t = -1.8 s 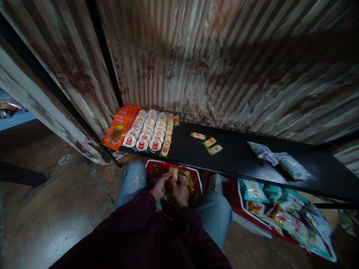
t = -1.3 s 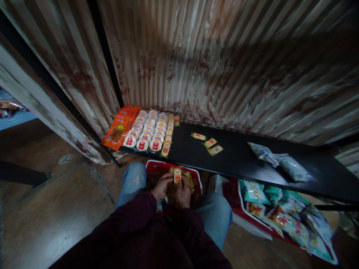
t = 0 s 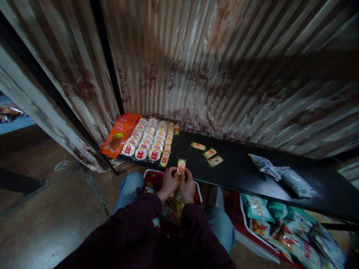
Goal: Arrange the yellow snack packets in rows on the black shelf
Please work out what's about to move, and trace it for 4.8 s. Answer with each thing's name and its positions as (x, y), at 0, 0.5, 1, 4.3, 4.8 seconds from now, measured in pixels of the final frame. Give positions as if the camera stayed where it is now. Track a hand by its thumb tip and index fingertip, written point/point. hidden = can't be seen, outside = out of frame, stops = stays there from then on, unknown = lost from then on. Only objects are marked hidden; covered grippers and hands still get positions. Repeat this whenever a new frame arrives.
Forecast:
yellow snack packet: (181, 167) (181, 160) (181, 153) hidden (177, 134)
left hand: (177, 175)/(179, 170) (177, 167)/(180, 164) (178, 160)/(179, 156) unknown
right hand: (183, 173)/(184, 168) (183, 165)/(182, 162) (182, 158)/(182, 155) unknown

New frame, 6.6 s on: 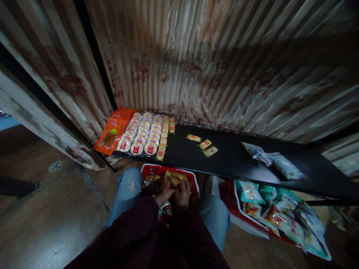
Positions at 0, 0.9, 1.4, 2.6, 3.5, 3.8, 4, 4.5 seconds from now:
left hand: (177, 191)/(177, 182) (170, 185)/(170, 183) (165, 181)/(168, 183) (167, 184)/(167, 181) (171, 183)/(169, 182) unknown

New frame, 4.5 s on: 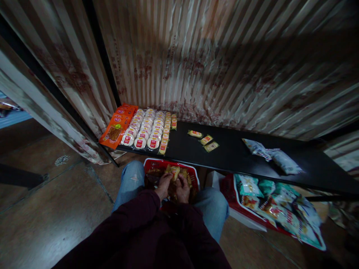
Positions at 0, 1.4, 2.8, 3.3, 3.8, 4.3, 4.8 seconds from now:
yellow snack packet: (175, 173) (175, 175) (175, 175) (177, 175) (179, 173) (180, 173) (183, 172)
left hand: (174, 175)/(172, 175) (174, 176)/(172, 177) (174, 177)/(173, 176) (175, 178)/(173, 177) (177, 180)/(176, 176) (178, 181)/(177, 175) (180, 178)/(179, 174)
right hand: (178, 179)/(178, 175) (179, 181)/(177, 176) (177, 179)/(178, 175) (179, 180)/(180, 178) (179, 180)/(179, 177) (181, 180)/(181, 177) (184, 178)/(185, 173)

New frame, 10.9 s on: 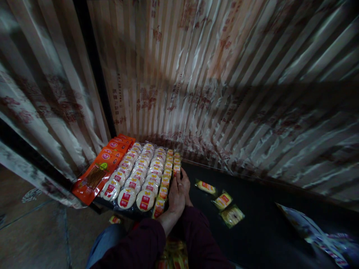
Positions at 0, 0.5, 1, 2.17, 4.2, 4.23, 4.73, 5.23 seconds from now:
right hand: (179, 172)/(178, 169) (178, 175)/(176, 171) (182, 190)/(180, 183) outside outside/(174, 262) outside/(174, 261) outside/(173, 257) outside/(175, 257)

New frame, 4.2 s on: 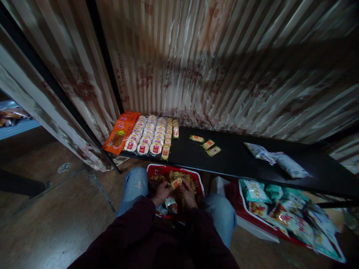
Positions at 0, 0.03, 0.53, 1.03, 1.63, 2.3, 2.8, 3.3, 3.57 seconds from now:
left hand: (170, 188)/(172, 188) (171, 189)/(172, 189) (175, 184)/(176, 184) (175, 183)/(175, 181) (174, 185)/(175, 182) (177, 183)/(176, 181) (178, 186)/(176, 180) stops

